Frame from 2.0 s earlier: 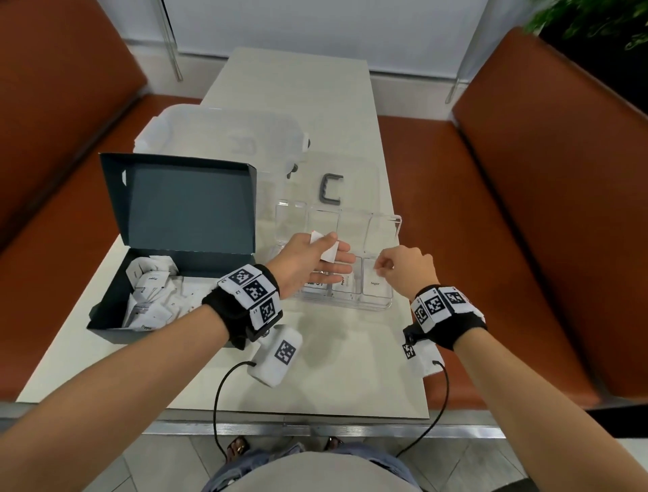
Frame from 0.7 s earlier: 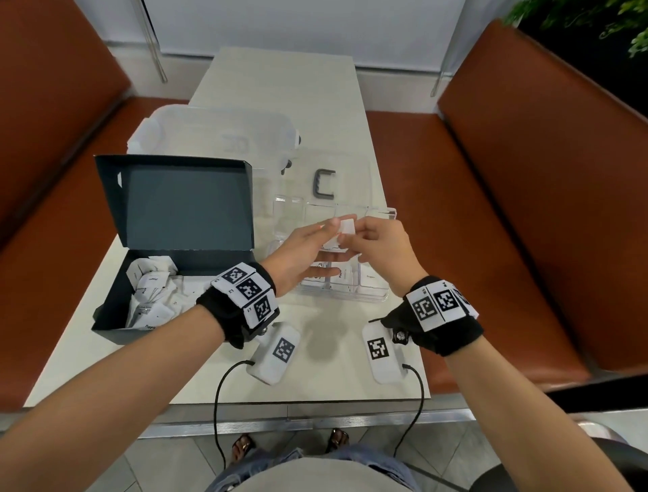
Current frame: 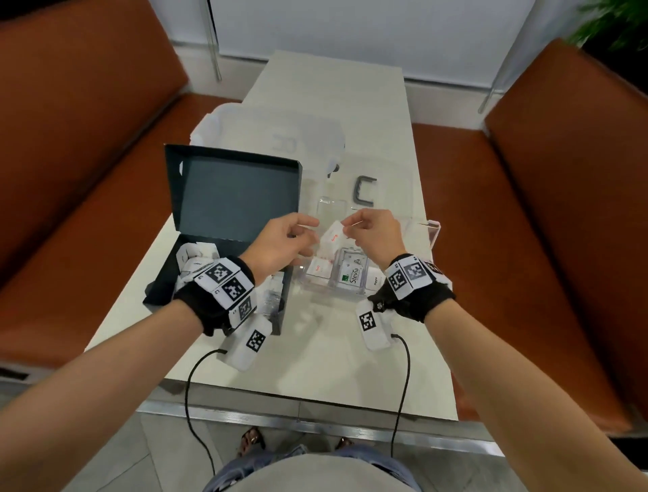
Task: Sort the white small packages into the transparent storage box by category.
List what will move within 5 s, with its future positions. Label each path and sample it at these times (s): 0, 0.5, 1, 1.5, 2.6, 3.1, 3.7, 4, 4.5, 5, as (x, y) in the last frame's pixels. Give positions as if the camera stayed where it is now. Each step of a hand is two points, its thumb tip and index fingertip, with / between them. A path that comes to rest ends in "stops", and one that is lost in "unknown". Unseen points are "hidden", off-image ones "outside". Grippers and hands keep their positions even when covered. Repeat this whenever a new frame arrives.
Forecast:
white packet with red print: (332, 238) (319, 265) (318, 264) (318, 271) (313, 260) stops
left hand: (317, 233)/(321, 223) (291, 238)/(299, 233) (301, 238)/(309, 236) (293, 241)/(303, 239) (266, 222)/(274, 221) (220, 288)/(229, 272) (222, 303)/(239, 282) (221, 299)/(236, 288) (224, 284)/(224, 273) (192, 187)/(190, 194)
right hand: (346, 229)/(343, 225) (326, 254)/(319, 253) (321, 259)/(312, 249) (310, 264)/(318, 255) (314, 194)/(309, 196) (254, 288)/(247, 278) (268, 300)/(263, 276) (264, 299)/(265, 283) (262, 298)/(264, 289) (257, 283)/(257, 283)

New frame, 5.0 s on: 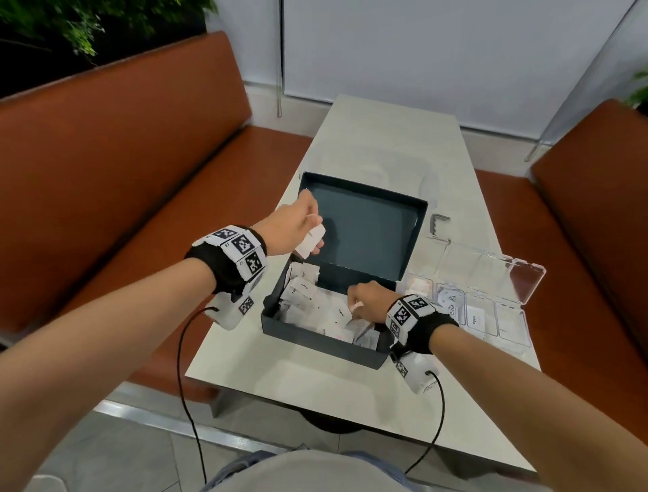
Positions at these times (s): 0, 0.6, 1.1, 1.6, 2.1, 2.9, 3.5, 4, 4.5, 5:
small bunch of white packets: (310, 240) (290, 237) (276, 269) (355, 263) (388, 263) (386, 267) (374, 266) (372, 269) (366, 269) (367, 274)
white packet with red print: hidden hidden hidden hidden hidden (427, 274) (417, 300) (414, 300) (424, 294) (424, 294)
white packet with red print: hidden hidden hidden hidden hidden (382, 302) (405, 357) (405, 357) (400, 357) (403, 405)
left hand: (322, 214)/(317, 220) (312, 233)/(305, 230) (293, 265)/(299, 264) (332, 229)/(350, 253) (400, 257)/(403, 251) (399, 266)/(402, 259) (384, 267)/(390, 260) (382, 270)/(388, 264) (377, 271)/(381, 264) (378, 274)/(382, 267)
right hand: (355, 311)/(353, 310) (328, 346)/(329, 325) (338, 333)/(352, 309) (364, 280)/(356, 269) (390, 279)/(388, 274) (443, 272)/(435, 267) (436, 276)/(433, 277) (428, 278)/(421, 281) (404, 350)/(389, 344) (404, 354)/(392, 343)

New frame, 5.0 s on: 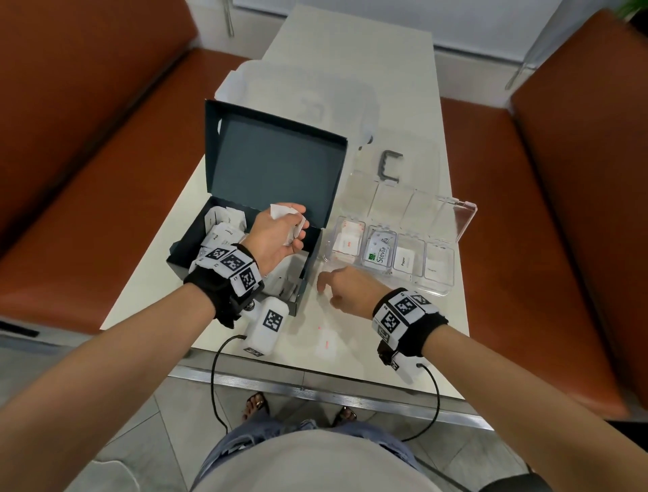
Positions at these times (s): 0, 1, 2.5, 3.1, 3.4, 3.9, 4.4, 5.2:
small bunch of white packets: (288, 219) (291, 219) hidden (331, 205) (334, 202) (365, 200) (389, 219) (388, 216)
white packet with red print: (327, 344) (327, 303) (347, 244) (348, 246) (348, 246) (348, 246) hidden hidden
white packet with dark print: hidden hidden hidden hidden (343, 194) (399, 207) (447, 257) (442, 266)
left hand: (299, 218)/(305, 211) (302, 218)/(307, 212) (336, 263)/(350, 250) (345, 212)/(345, 197) (353, 202)/(351, 202) (392, 211)/(387, 206) (405, 227)/(398, 220) (398, 204)/(399, 213)
right hand: (331, 297)/(321, 287) (327, 318)/(325, 294) (357, 225)/(351, 224) (357, 201)/(351, 203) (357, 204)/(358, 206) (411, 205)/(414, 204) (454, 240)/(447, 243) (435, 256)/(432, 260)

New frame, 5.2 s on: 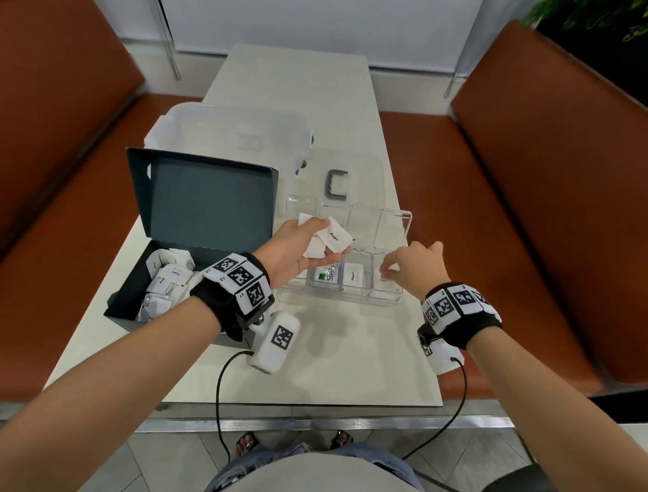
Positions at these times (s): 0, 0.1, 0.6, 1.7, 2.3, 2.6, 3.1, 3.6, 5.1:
white packet with dark print: (336, 235) (338, 236) (359, 253) (356, 275) hidden hidden hidden hidden hidden
white packet with dark print: hidden hidden hidden (308, 243) (397, 234) (387, 269) (384, 278) (384, 278) hidden
left hand: (330, 223)/(335, 230) (332, 230)/(337, 232) (343, 241)/(342, 246) (305, 196)/(335, 239) (389, 248)/(384, 259) (358, 285)/(364, 281) (350, 283)/(355, 280) (345, 278)/(353, 276) (141, 278)/(143, 262)
right hand: (382, 266)/(381, 270) (376, 242)/(371, 243) (361, 235)/(356, 232) (355, 243)/(352, 244) (406, 225)/(406, 222) (397, 255)/(392, 258) (383, 276)/(378, 264) (395, 282)/(387, 288) (164, 291)/(179, 273)

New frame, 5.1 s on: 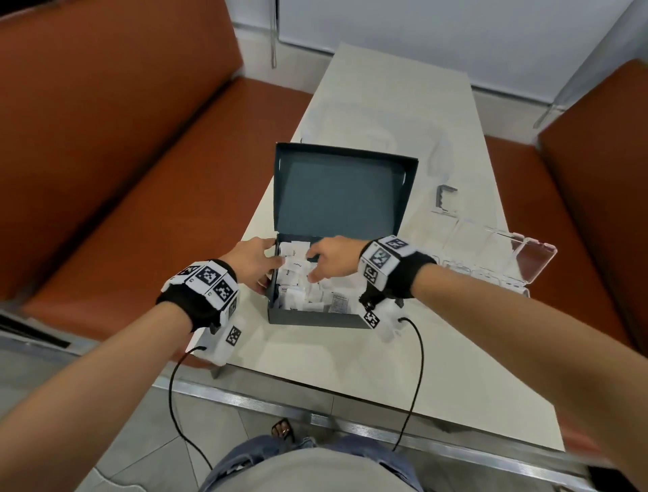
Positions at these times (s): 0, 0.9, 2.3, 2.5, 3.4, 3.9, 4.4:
large bunch of white packets: hidden (292, 262) (450, 231) (458, 230) (462, 246) (455, 249) (458, 253)
white packet with dark print: hidden hidden hidden hidden (512, 270) (491, 295) (498, 298)
left hand: (282, 259)/(277, 243) (285, 259)/(279, 244) (456, 222)/(461, 226) (472, 231)/(467, 225) (477, 248)/(473, 246) (469, 251)/(466, 248) (474, 255)/(470, 254)
right hand: (309, 276)/(315, 261) (290, 281)/(293, 271) (448, 237)/(459, 232) (474, 223)/(479, 214) (510, 263)/(502, 262) (489, 276)/(487, 277) (492, 265)/(497, 267)

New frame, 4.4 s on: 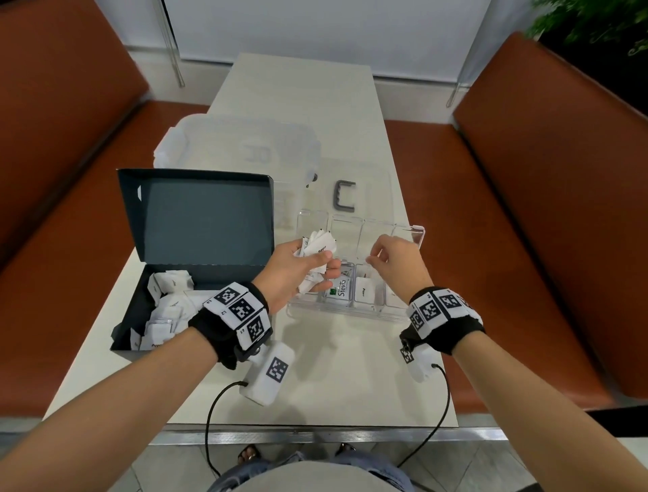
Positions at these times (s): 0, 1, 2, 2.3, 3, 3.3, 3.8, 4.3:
large bunch of white packets: (317, 254) (339, 257) (330, 256) (320, 257) (326, 258) (325, 255) (323, 255) (310, 252)
white packet with dark print: hidden hidden (352, 257) (357, 254) (357, 258) (360, 253) (354, 258) (372, 254)
left hand: (331, 253)/(331, 252) (350, 253)/(355, 248) (344, 250)/(346, 248) (337, 248)/(343, 249) (343, 249)/(345, 248) (336, 249)/(337, 246) (336, 248)/(338, 245) (316, 246)/(316, 244)
right hand: (369, 256)/(374, 257) (363, 246)/(358, 239) (358, 250)/(358, 243) (368, 251)/(370, 249) (368, 255)/(367, 249) (368, 249)/(368, 243) (361, 251)/(359, 248) (377, 247)/(373, 247)

